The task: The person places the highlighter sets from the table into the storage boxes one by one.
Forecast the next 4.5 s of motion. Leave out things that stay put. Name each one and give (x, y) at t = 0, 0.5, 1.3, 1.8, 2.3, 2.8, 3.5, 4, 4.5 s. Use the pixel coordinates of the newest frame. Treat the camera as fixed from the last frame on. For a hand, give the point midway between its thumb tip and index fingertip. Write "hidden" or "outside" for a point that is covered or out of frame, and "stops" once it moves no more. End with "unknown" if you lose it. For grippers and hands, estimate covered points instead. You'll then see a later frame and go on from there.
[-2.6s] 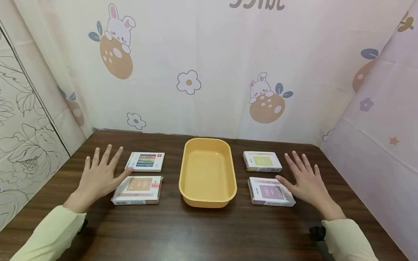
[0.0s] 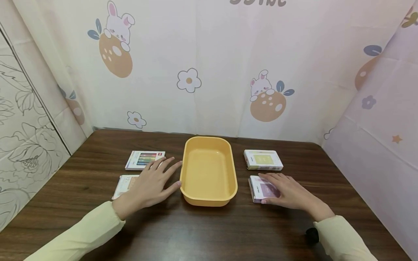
purple highlighter box: (271, 190) (271, 190) (270, 189) (269, 183) (265, 171) (258, 161) (243, 154) (230, 152) (219, 151)
right hand: (267, 189) (267, 191) (268, 191) (267, 184) (263, 172) (256, 162) (240, 155) (228, 153) (217, 151)

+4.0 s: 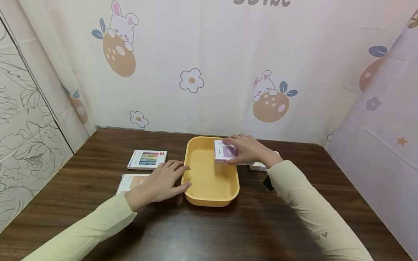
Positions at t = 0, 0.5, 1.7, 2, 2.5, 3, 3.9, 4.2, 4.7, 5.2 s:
purple highlighter box: (233, 152) (222, 151) (212, 155) (211, 157) stops
right hand: (230, 153) (219, 152) (208, 155) (208, 158) (207, 159) (206, 159) (207, 160) (208, 158) (215, 153) (227, 149)

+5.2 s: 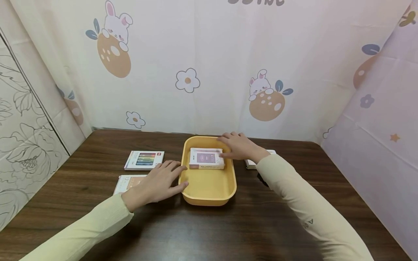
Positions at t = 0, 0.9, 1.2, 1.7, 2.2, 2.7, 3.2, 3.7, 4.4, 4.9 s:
yellow highlighter box: (261, 160) (261, 160) (261, 160) (261, 160) (262, 159) (261, 159) (261, 159) (261, 155) (258, 149) (251, 147)
right hand: (224, 148) (251, 150) (257, 152) (261, 156) (262, 159) (262, 159) (262, 159) (261, 154) (258, 149) (252, 147)

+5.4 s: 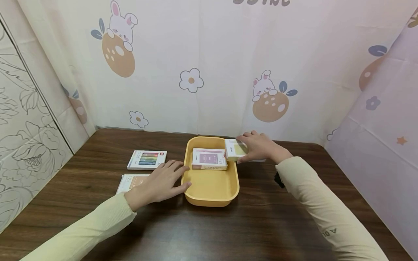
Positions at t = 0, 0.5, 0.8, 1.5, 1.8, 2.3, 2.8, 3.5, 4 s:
yellow highlighter box: (244, 150) (232, 151) (226, 151) (213, 151) (212, 153) stops
right hand: (243, 151) (230, 152) (224, 151) (212, 152) (210, 154) (210, 155) (209, 155) (213, 152) (223, 152)

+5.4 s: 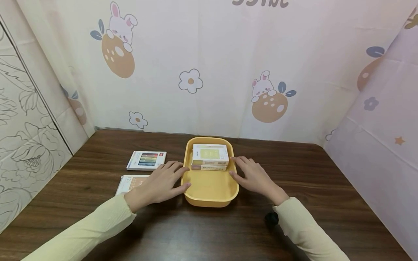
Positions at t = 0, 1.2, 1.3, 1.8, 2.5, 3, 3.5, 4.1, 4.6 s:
orange highlighter box: (137, 186) (137, 186) (137, 186) (137, 186) (140, 189) (140, 189) (141, 189) (142, 184) (148, 179)
left hand: (195, 178) (179, 177) (176, 178) (164, 183) (157, 189) (157, 189) (157, 189) (159, 183) (164, 179)

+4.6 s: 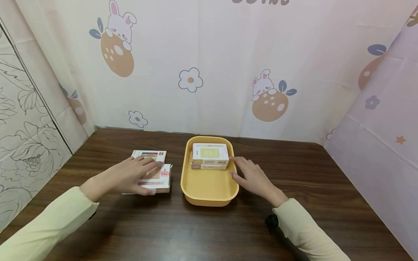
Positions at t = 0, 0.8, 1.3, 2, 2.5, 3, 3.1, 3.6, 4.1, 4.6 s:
orange highlighter box: (148, 178) (166, 173) (184, 170) (205, 167) (208, 171) (208, 177) (208, 178) (208, 181) stops
left hand: (164, 179) (184, 174) (202, 172) (221, 168) (226, 173) (226, 178) stops

